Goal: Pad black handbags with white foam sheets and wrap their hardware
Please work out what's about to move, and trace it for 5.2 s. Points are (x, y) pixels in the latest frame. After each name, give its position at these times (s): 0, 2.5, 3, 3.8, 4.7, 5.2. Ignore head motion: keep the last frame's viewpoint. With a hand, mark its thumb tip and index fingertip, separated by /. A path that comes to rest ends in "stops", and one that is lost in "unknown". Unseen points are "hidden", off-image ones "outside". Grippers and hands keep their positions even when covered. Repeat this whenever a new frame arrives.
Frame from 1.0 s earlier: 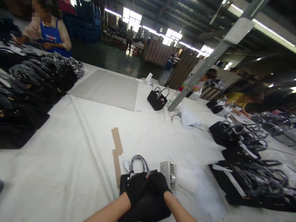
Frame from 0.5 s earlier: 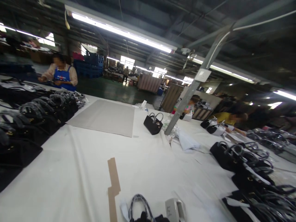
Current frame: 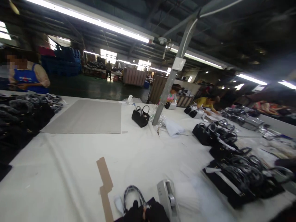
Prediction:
black handbag with wrapped handles: (141, 215) outside outside stops
white foam strip: hidden (130, 220) (132, 213) (126, 216) (125, 220) (128, 215)

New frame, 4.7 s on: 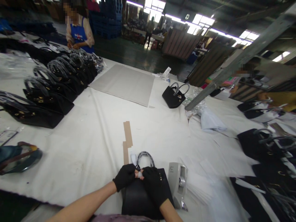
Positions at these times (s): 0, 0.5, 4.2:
white foam strip: (140, 175) (143, 173) (148, 175)
left hand: (137, 173)/(138, 175) (141, 176)/(141, 177) (144, 176)/(144, 172)

